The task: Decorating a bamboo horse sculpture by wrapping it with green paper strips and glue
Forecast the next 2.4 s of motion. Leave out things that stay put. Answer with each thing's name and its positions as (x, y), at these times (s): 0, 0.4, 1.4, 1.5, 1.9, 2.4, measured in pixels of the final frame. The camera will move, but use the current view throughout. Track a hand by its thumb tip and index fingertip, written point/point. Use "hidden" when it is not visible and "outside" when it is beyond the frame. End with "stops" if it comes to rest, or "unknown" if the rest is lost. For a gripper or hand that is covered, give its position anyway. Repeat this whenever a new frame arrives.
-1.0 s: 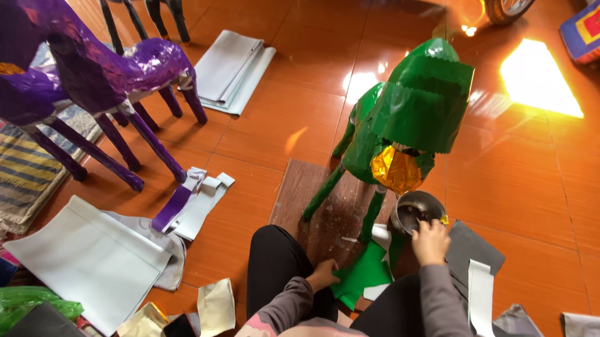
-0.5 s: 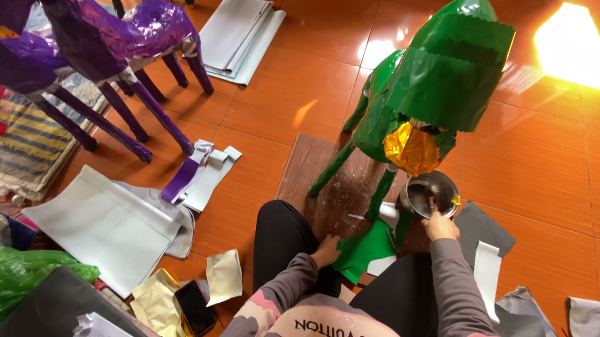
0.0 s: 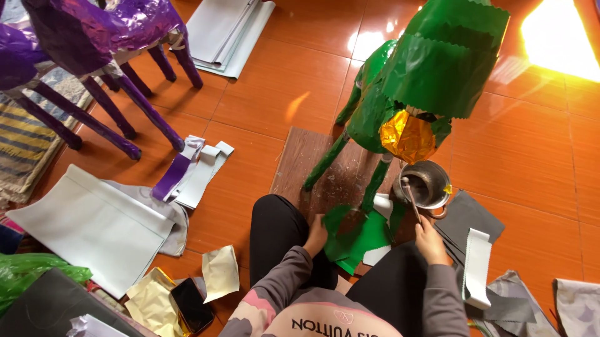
wooden glue brush: (412, 201) (418, 212) (360, 220) (357, 217) hidden hidden
green paper strip with white back: (337, 221) (333, 202) (344, 204) (343, 203) (336, 215) (336, 216)
left hand: (327, 223)/(327, 221) (330, 217)/(324, 212) (339, 219)/(328, 210) (338, 222)/(326, 212) (335, 231)/(326, 225) (332, 228)/(324, 220)
right hand: (417, 223)/(420, 216) (413, 235)/(412, 231) (368, 250)/(369, 235) (364, 244)/(364, 229) (359, 246)/(361, 228) (362, 236)/(366, 218)

